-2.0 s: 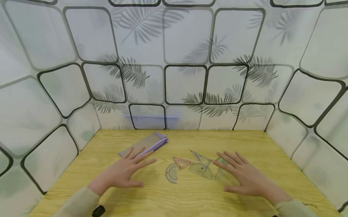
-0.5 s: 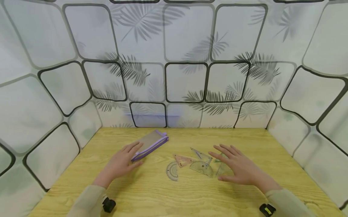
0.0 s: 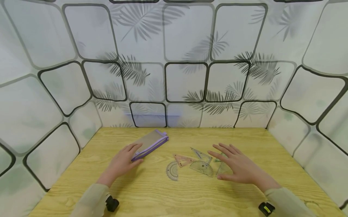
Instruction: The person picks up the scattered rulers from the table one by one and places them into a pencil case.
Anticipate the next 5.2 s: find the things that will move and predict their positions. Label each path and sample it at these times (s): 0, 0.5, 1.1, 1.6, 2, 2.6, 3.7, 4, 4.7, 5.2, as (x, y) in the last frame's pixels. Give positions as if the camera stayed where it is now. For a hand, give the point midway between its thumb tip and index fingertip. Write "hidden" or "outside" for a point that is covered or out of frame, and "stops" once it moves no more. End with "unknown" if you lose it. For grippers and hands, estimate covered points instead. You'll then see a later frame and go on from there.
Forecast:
purple-trimmed mesh pencil case: (147, 143) (147, 143) (147, 143) (147, 145) (145, 147) (143, 149) (141, 152) (141, 153) (140, 155) (140, 157)
left hand: (143, 151) (141, 151) (140, 153) (137, 158) (136, 160) stops
right hand: (213, 164) (213, 161) (216, 157) (217, 157) (219, 158) unknown

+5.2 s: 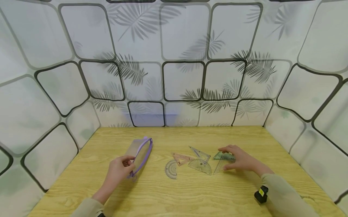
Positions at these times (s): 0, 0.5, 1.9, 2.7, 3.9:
purple-trimmed mesh pencil case: (139, 156) (140, 158) (139, 165) (140, 169) (141, 169)
left hand: (134, 162) (135, 164) (133, 167) (136, 173) (137, 173)

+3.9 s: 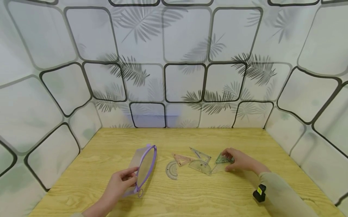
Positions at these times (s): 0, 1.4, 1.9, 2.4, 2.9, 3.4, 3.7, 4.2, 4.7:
clear colorless set square: (220, 167) (219, 167) (219, 167) (220, 167) (221, 166) (223, 163) (223, 159) (220, 154) (213, 152)
right hand: (222, 161) (222, 162) (222, 162) (225, 159) (228, 158) (230, 156) (229, 154) (226, 149) (218, 147)

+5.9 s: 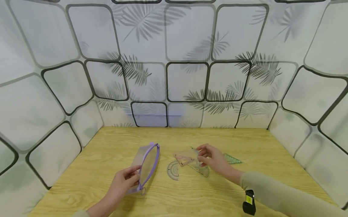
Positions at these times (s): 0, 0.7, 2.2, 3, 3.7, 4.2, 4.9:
clear colorless set square: (190, 156) (177, 155) (159, 159) (156, 161) hidden hidden hidden
right hand: (196, 153) (183, 151) (164, 154) (163, 157) (161, 157) (162, 156) (167, 154)

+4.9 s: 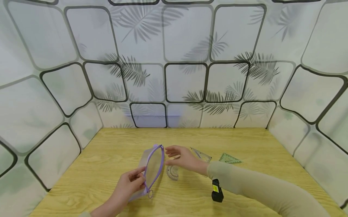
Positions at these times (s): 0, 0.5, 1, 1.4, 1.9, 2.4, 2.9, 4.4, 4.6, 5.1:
right hand: (166, 155) (171, 155) (177, 152) (183, 149) (190, 149) (198, 147) (205, 148) (219, 152) (219, 153) (221, 154)

